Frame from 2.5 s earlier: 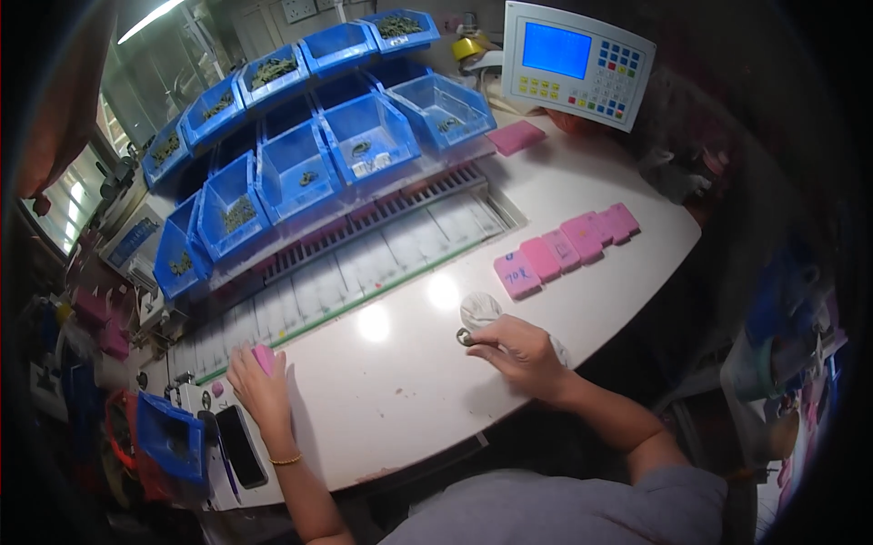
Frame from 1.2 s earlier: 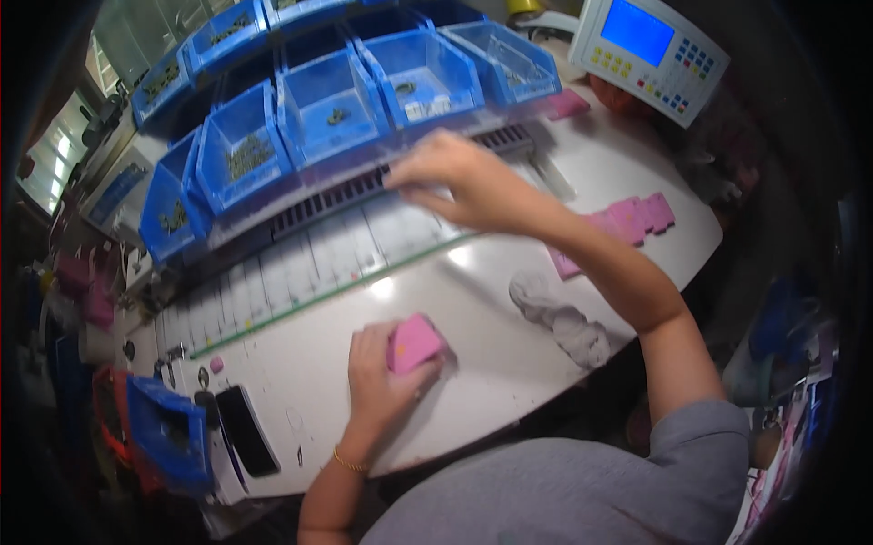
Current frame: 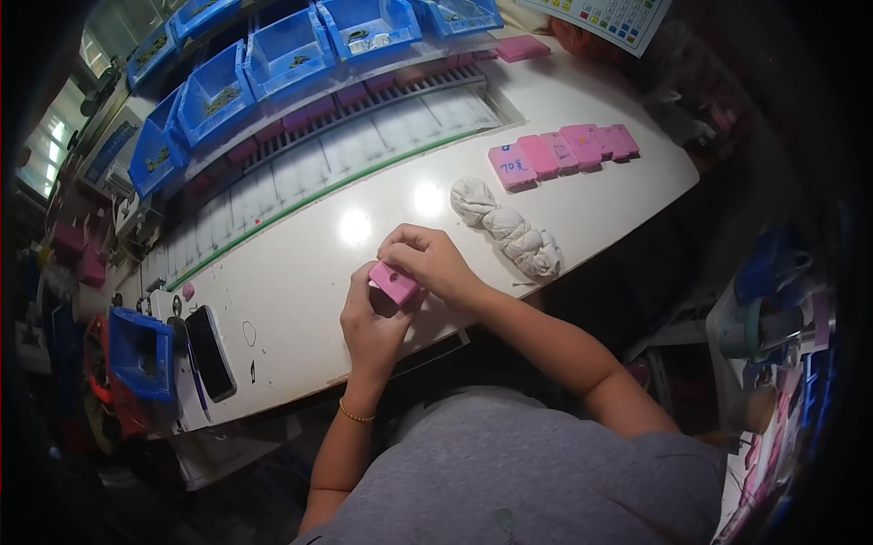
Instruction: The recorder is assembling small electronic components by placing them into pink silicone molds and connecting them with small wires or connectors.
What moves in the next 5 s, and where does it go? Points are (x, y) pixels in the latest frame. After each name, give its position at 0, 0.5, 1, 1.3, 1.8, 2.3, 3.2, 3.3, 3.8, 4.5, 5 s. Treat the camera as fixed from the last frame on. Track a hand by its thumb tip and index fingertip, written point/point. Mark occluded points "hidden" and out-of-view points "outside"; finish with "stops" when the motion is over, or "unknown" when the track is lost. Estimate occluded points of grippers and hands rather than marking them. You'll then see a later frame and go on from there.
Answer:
pink silicone cube mold: (393, 283) (395, 283) (399, 286) (397, 285) (397, 280) (392, 282) (421, 240) (423, 237) (383, 286) (385, 291) (381, 300)
pink and blue mold core: hidden hidden hidden hidden hidden (392, 281) hidden hidden hidden (382, 220) (382, 220)
knotted white cloth pouch: (506, 229) (506, 229) (506, 229) (506, 229) (506, 229) (506, 229) (506, 229) (506, 229) (506, 229) (478, 214) (398, 287)
left hand: (419, 291)/(384, 266) (418, 290)/(390, 269) (422, 294)/(394, 275) (419, 293)/(392, 274) (417, 291)/(388, 267) (389, 290)/(373, 263) (401, 267)/(382, 256) (400, 260)/(382, 251) (388, 284)/(360, 265) (417, 321)/(360, 247) (413, 318)/(356, 245)
right hand: (392, 257)/(380, 250) (413, 295)/(392, 256) (440, 272)/(415, 252) (408, 292)/(394, 253) (409, 263)/(397, 232) (402, 299)/(385, 254) (408, 210)/(398, 184) (410, 212)/(403, 183) (398, 254)/(385, 216) (494, 241)/(486, 199) (446, 304)/(398, 283)

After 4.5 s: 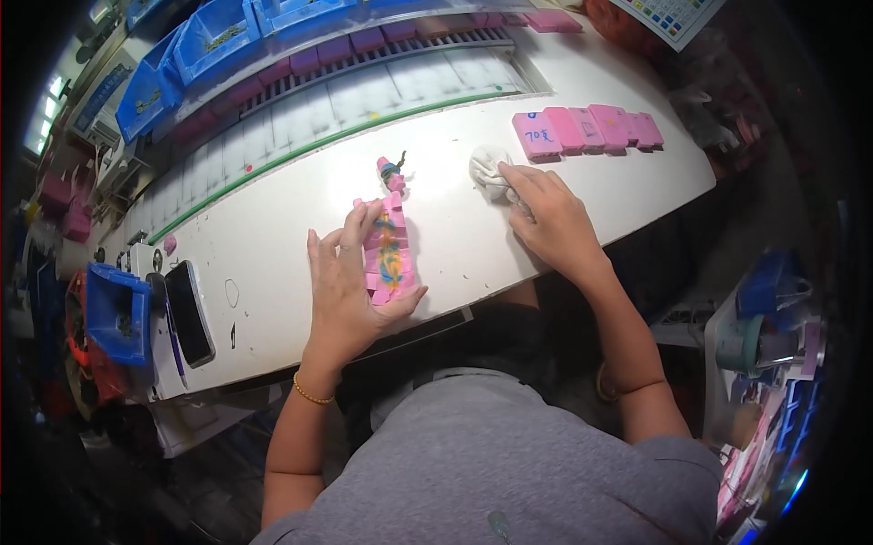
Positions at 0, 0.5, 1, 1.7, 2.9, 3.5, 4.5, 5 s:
pink silicone cube mold: (389, 255) (384, 265) (384, 239) (363, 220) stops
pink and blue mold core: (391, 174) (391, 174) (391, 174) (432, 218) hidden hidden hidden hidden
dark green wax ring: (394, 168) (394, 168) (394, 168) (434, 221) hidden hidden hidden hidden
knotted white cloth pouch: (498, 181) (404, 251) (536, 189) stops
left hand: (420, 291)/(364, 203) (416, 288)/(360, 201) (377, 257)/(377, 220) (406, 264)/(420, 225) (385, 259)/(382, 228) (393, 214)/(380, 199) (426, 239)/(420, 222) (378, 239)/(370, 217)
right hand: (511, 212)/(508, 166) (456, 276)/(406, 248) (485, 192)/(475, 154) (429, 250)/(422, 172) (397, 235)/(399, 208) (378, 219)/(388, 209) (398, 148)/(405, 139) (371, 209)/(355, 195)

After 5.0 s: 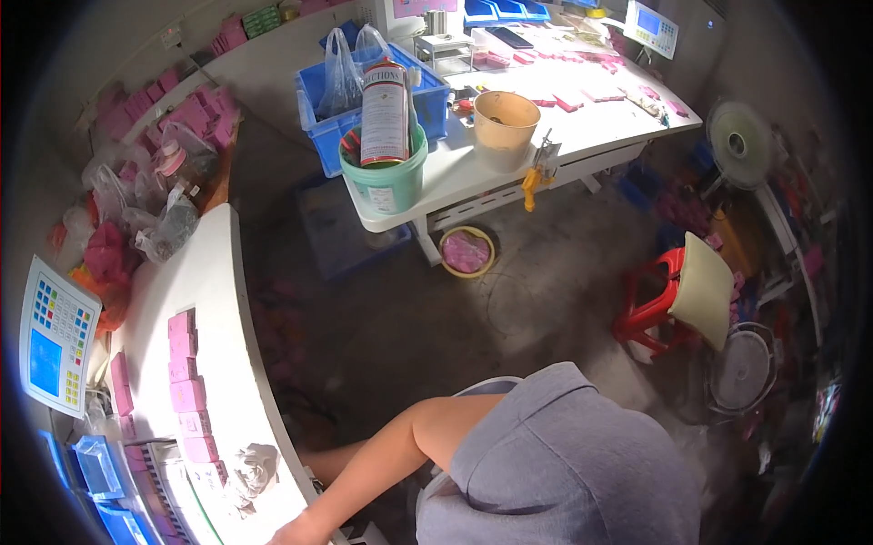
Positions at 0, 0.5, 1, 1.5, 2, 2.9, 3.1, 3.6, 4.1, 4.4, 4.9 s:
knotted white cloth pouch: (251, 473) (251, 473) (251, 473) (251, 473) (251, 473) (251, 473) (251, 473) (242, 482) (330, 530) (324, 509) (255, 481)
left hand: outside outside outside outside (272, 519)/(256, 514) outside outside outside outside outside outside
right hand: outside outside outside outside outside outside outside (252, 480)/(228, 492) outside (301, 531)/(279, 535) outside

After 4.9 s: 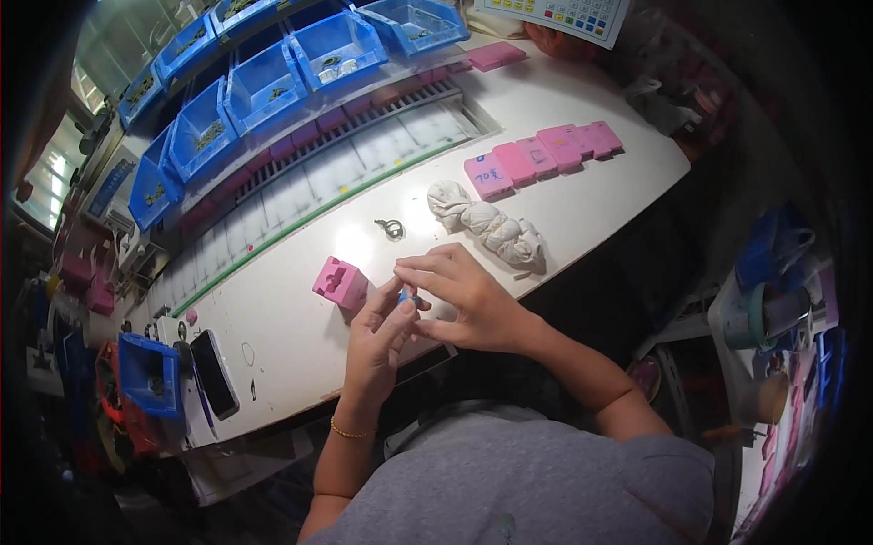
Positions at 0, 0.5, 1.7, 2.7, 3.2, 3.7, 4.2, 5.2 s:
pink silicone cube mold: (340, 283) hidden hidden (418, 314) (394, 317) (323, 326) (232, 218) (194, 258)
dark green wax ring: (393, 229) (393, 229) (393, 229) (393, 229) (393, 229) (393, 229) (393, 229) (397, 281)
left hand: (415, 308)/(407, 273) (426, 277)/(425, 245) (500, 313)/(512, 288) (426, 325)/(434, 299) (403, 335)/(387, 298) (341, 342)/(314, 301) (247, 220)/(221, 231) (398, 288)/(397, 279)
right hand: (424, 323)/(401, 269) (333, 300)/(347, 285) (281, 269)/(290, 250) (386, 351)/(380, 304) (400, 345)/(376, 302) (436, 290)/(427, 281) (433, 287)/(426, 277) (397, 266)/(400, 267)

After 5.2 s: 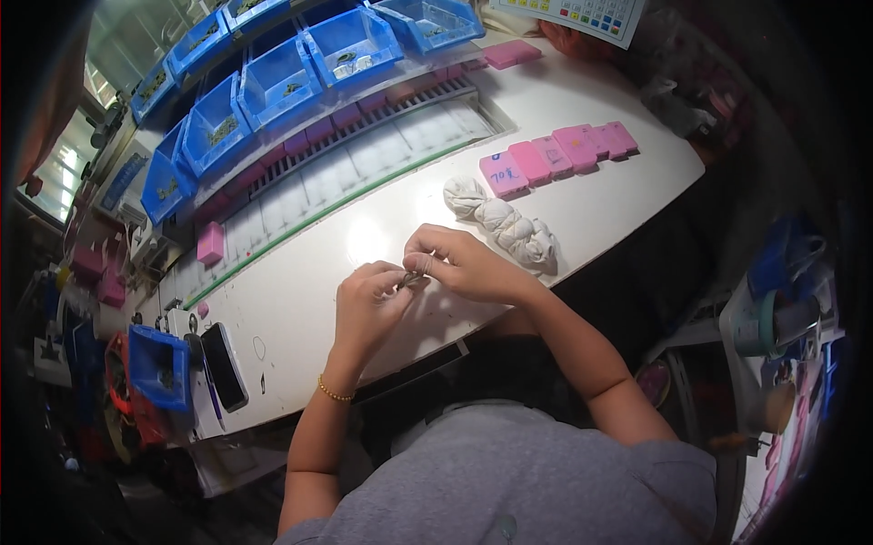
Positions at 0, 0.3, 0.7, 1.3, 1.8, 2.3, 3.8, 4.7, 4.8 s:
dark green wax ring: (411, 278) (410, 285) (396, 284) (394, 295) (414, 309) (403, 299) (424, 297) (360, 196) (355, 167)
left hand: (411, 285)/(410, 276) (423, 297)/(422, 306) (408, 282)/(424, 267) (402, 306)/(406, 301) (420, 309)/(414, 301) (409, 307)/(402, 296) (419, 313)/(414, 299) (349, 205)/(347, 199) (344, 173)/(341, 169)
right hand: (411, 262)/(414, 264) (418, 271)/(412, 269) (424, 319)/(424, 301) (427, 315)/(429, 303) (447, 310)/(447, 333) (447, 360)/(462, 359) (432, 297)/(413, 298) (448, 250)/(442, 224) (449, 248)/(443, 226)

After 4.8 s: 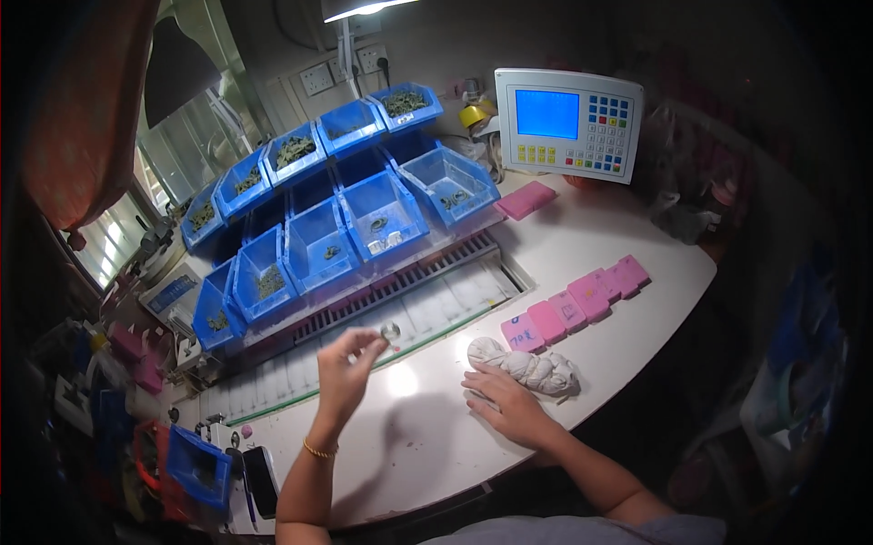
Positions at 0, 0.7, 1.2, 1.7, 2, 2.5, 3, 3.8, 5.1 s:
dark green wax ring: (390, 332) (371, 280) (359, 256) (397, 160) hidden hidden hidden hidden hidden
knotted white cloth pouch: (525, 367) (525, 367) (525, 367) (525, 367) (525, 367) (509, 363) (613, 264) (486, 320) (542, 335)
row of flat pink molds: (576, 302) (576, 302) (576, 302) (576, 302) (576, 302) (576, 302) (557, 314) (381, 379) (367, 388)
left hand: (380, 343)/(378, 339) (364, 292)/(364, 288) (357, 253)/(354, 252) (398, 164)/(383, 167) (385, 152)/(369, 159) (478, 298)/(478, 278) (530, 363)/(508, 319) (376, 408)/(322, 376) (420, 510)/(420, 485)
right hand: (473, 404)/(468, 384) (475, 404)/(470, 393) (475, 406)/(470, 396) (466, 420)/(464, 410) (464, 425)/(458, 413) (538, 372)/(533, 342) (621, 276)/(622, 270) (488, 336)/(497, 316) (484, 437)/(505, 389)

